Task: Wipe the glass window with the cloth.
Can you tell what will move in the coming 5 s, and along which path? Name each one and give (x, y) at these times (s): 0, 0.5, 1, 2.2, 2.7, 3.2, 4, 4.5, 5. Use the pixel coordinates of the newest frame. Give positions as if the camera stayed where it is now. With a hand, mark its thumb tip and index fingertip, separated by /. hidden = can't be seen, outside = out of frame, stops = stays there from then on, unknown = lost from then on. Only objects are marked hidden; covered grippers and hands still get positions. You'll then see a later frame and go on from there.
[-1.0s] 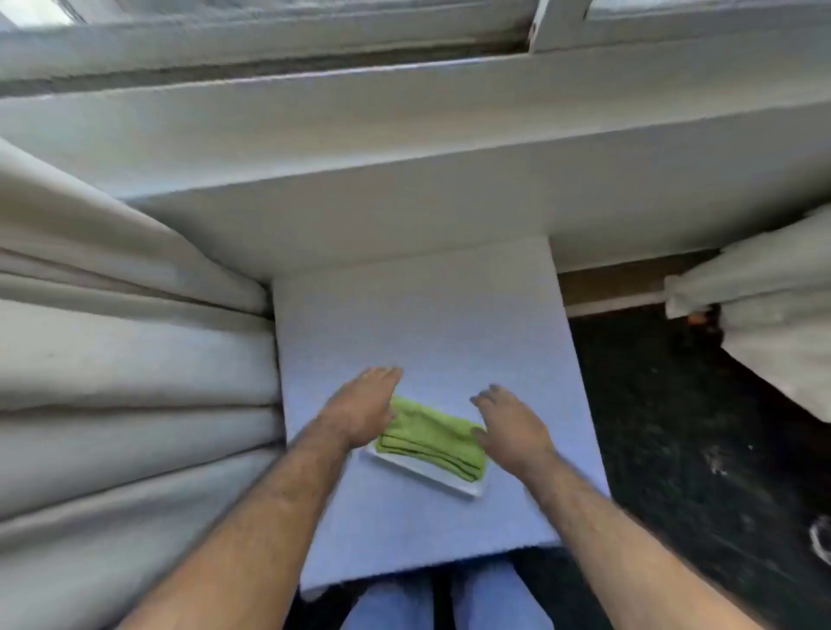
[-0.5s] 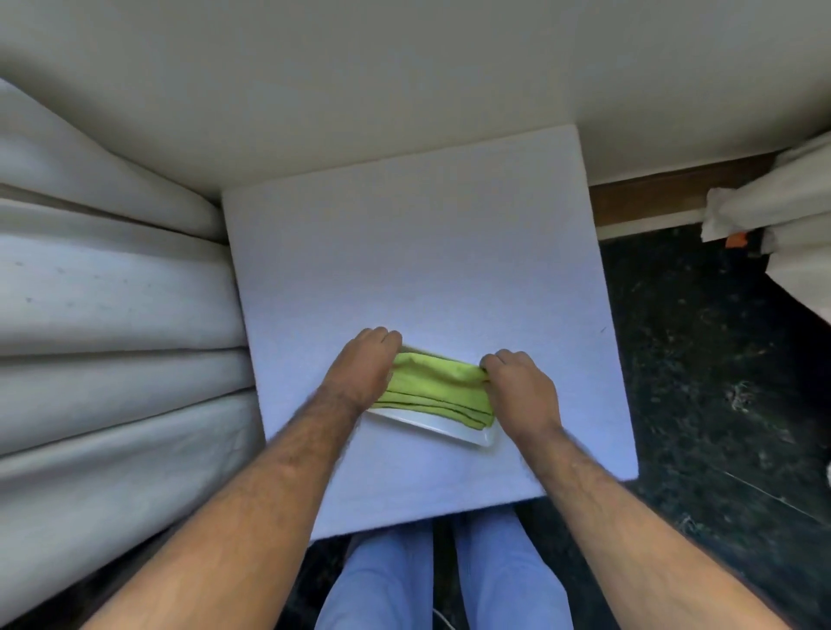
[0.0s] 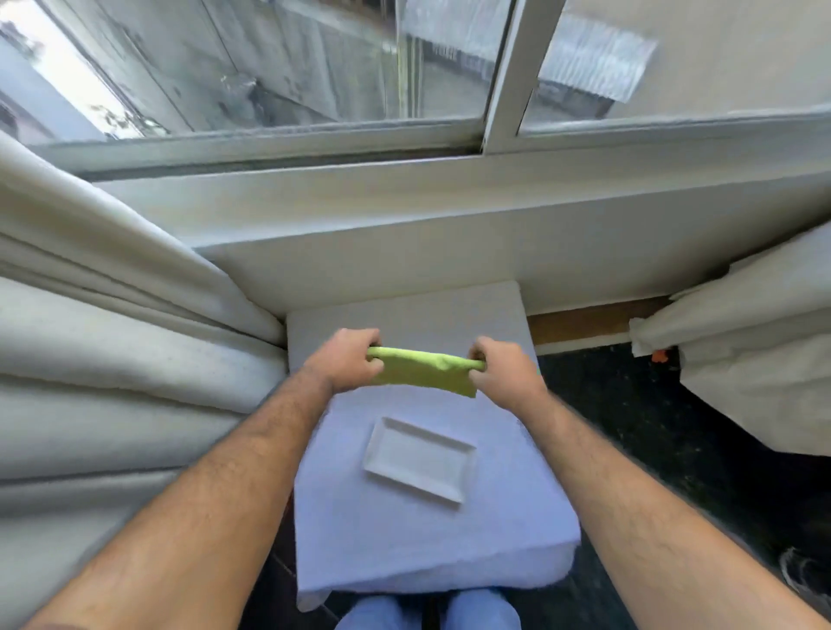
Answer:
folded green cloth: (426, 369) outside hidden hidden hidden hidden hidden hidden hidden
left hand: (372, 364)/(374, 361) outside unknown
right hand: (477, 376)/(473, 366) outside unknown

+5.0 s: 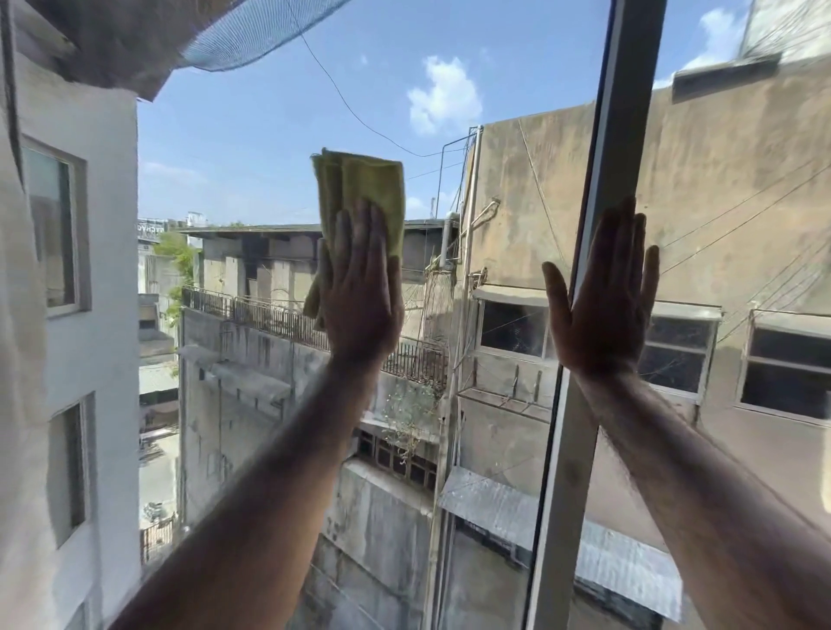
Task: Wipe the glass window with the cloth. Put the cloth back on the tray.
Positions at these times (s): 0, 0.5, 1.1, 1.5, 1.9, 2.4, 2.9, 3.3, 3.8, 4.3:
folded green cloth: (357, 227) (308, 203) (276, 198) (407, 252) (417, 264) (419, 289) (377, 331) outside outside outside
left hand: (388, 254)/(367, 209) (349, 221)/(318, 176) (321, 212)/(287, 174) (449, 307)/(422, 249) (412, 257)/(399, 220) (417, 262)/(408, 238) (344, 310)/(333, 309) outside outside outside
right hand: (556, 260)/(623, 211) (556, 261)/(623, 212) (558, 260)/(625, 210) (557, 260)/(624, 213) (559, 260)/(624, 210) (540, 269)/(615, 212) (452, 378)/(447, 367) outside outside unknown

